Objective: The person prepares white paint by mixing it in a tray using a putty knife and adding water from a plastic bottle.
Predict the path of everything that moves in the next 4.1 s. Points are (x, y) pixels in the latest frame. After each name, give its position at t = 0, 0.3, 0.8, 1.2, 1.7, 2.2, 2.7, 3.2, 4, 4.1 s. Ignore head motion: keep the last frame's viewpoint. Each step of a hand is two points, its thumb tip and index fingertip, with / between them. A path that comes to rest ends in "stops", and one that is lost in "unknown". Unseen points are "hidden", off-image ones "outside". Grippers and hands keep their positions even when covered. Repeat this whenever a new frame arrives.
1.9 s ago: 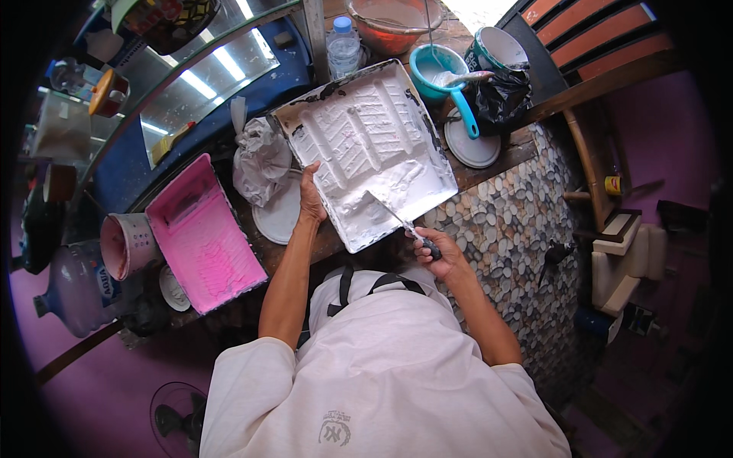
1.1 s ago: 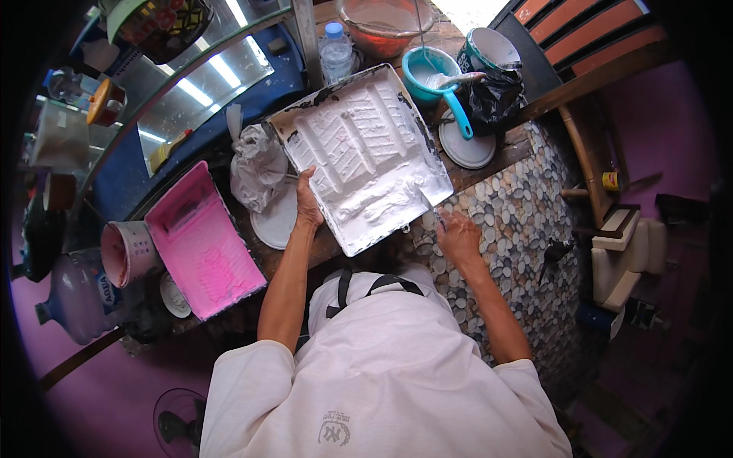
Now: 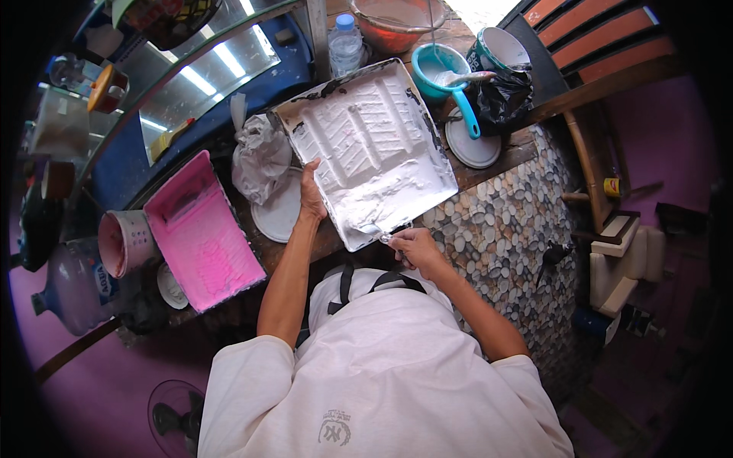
putty knife: (383, 236) (401, 217) (431, 206) (421, 208) (398, 203) (383, 222) (429, 202) (431, 195) (407, 211) (405, 211)
right hand: (390, 241)/(389, 244) (414, 220)/(407, 226) (442, 224)/(443, 220) (438, 226)/(430, 213) (419, 226)/(410, 214) (399, 238)/(398, 234) (447, 213)/(442, 205) (449, 206)/(446, 202) (421, 226)/(419, 224) (418, 227)/(415, 224)

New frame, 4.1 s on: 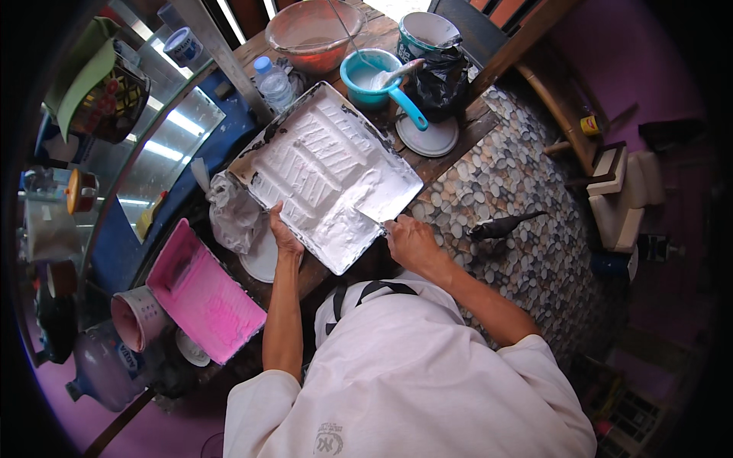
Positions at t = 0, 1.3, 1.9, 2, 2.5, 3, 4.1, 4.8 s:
putty knife: (377, 222) (402, 191) (392, 211) (390, 213) (405, 196) (375, 215) (354, 256) (373, 234)
right hand: (393, 234)/(391, 231) (420, 204)/(420, 197) (407, 224)/(408, 216) (404, 223)/(406, 215) (414, 210)/(414, 207) (397, 226)/(395, 220) (374, 265)/(374, 261) (390, 248)/(390, 239)

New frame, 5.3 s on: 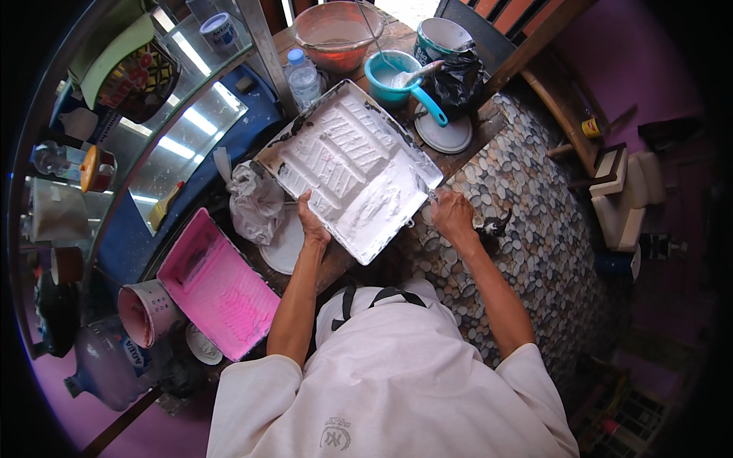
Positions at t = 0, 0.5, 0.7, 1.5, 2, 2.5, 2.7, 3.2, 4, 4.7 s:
putty knife: (427, 191) (398, 222) (421, 197) (403, 193) (400, 199) (406, 188) (404, 190) (385, 214) (424, 206) (392, 240)
right hand: (436, 200)/(438, 198) (414, 228)/(416, 221) (430, 207)/(434, 204) (422, 205)/(419, 198) (423, 213)/(415, 202) (429, 206)/(419, 197) (429, 208)/(421, 198) (408, 234)/(399, 223) (435, 214)/(437, 204) (406, 246)/(405, 248)

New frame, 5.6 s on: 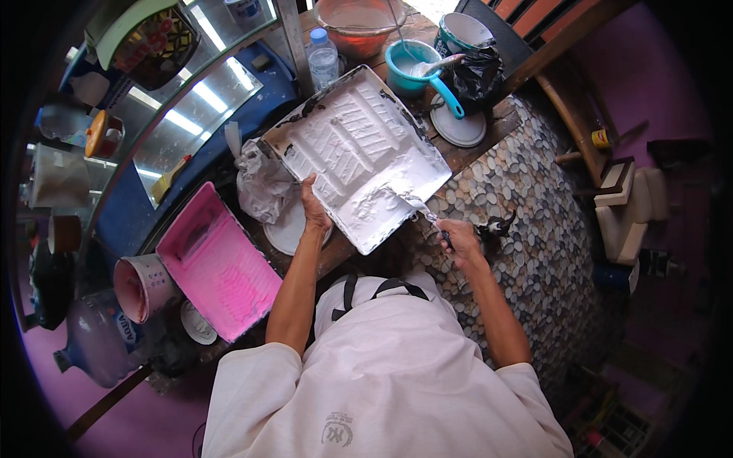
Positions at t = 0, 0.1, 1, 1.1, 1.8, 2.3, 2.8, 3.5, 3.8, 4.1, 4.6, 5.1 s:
putty knife: (426, 214) (435, 207) (450, 209) (452, 209) (444, 203) (471, 197) (454, 187) (439, 201) (421, 194) (423, 193) (414, 205) (399, 208)
right hand: (437, 221)/(434, 227) (445, 221)/(443, 224) (471, 234)/(461, 214) (477, 236)/(466, 215) (463, 227)/(457, 222) (485, 217)/(484, 213) (470, 195)/(469, 186) (450, 210)/(451, 205) (435, 211)/(437, 202) (440, 206)/(442, 196) (425, 215)/(426, 205) (417, 223)/(417, 213)

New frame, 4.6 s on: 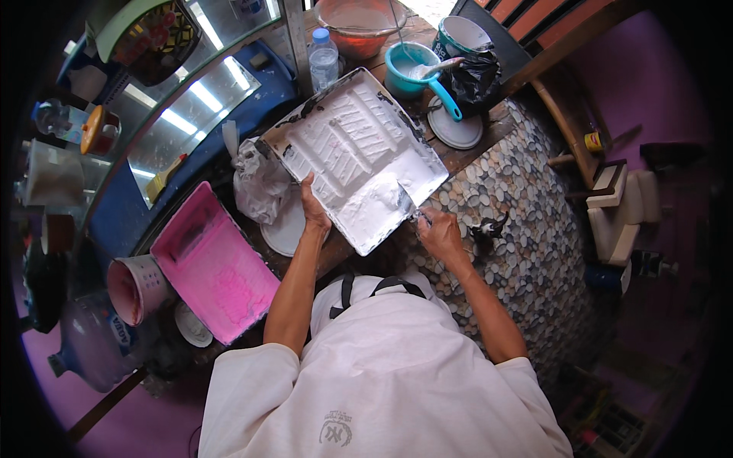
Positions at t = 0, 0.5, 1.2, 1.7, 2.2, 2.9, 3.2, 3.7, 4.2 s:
white paint tray: (355, 159) (358, 160) (355, 160) (353, 168) (326, 190) (325, 188) stops
putty knife: (411, 207) (397, 210) (415, 201) (421, 200) (397, 201) (398, 198) (399, 196) (401, 194) (390, 214)
left hand: (311, 173)/(327, 162) (312, 174)/(326, 163) (310, 180)/(325, 169) (315, 197)/(325, 180) (297, 234)/(300, 216) (298, 224)/(303, 215) (298, 221)/(304, 209) (294, 213)/(302, 204) (323, 245)/(319, 240)
right hand: (423, 217)/(423, 208) (415, 225)/(414, 215) (432, 215)/(432, 205) (442, 212)/(440, 202) (420, 210)/(417, 199) (416, 207)/(414, 196) (418, 206)/(416, 195) (419, 203)/(417, 191) (408, 221)/(405, 213)

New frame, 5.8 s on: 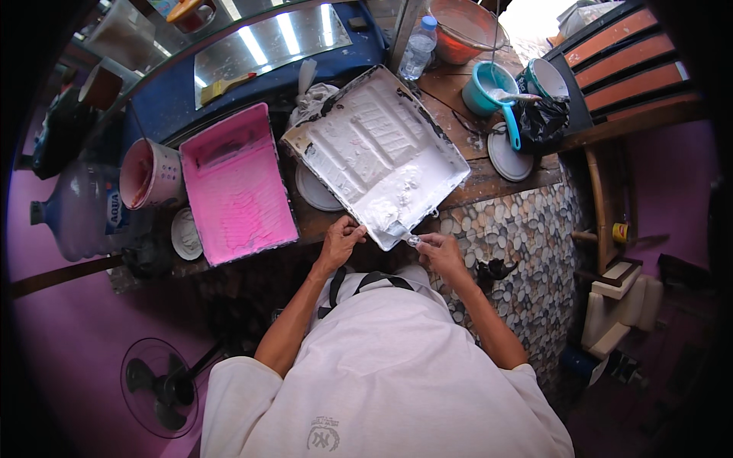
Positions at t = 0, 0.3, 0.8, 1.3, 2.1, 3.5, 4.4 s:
putty knife: (405, 236) (421, 213) (415, 200) (402, 214) (412, 211) (436, 195) (449, 169)
right hand: (420, 244)/(418, 242) (432, 225)/(431, 220) (439, 221)/(432, 210) (417, 234)/(413, 227) (439, 226)/(432, 218) (452, 206)/(452, 198) (460, 185)/(458, 179)

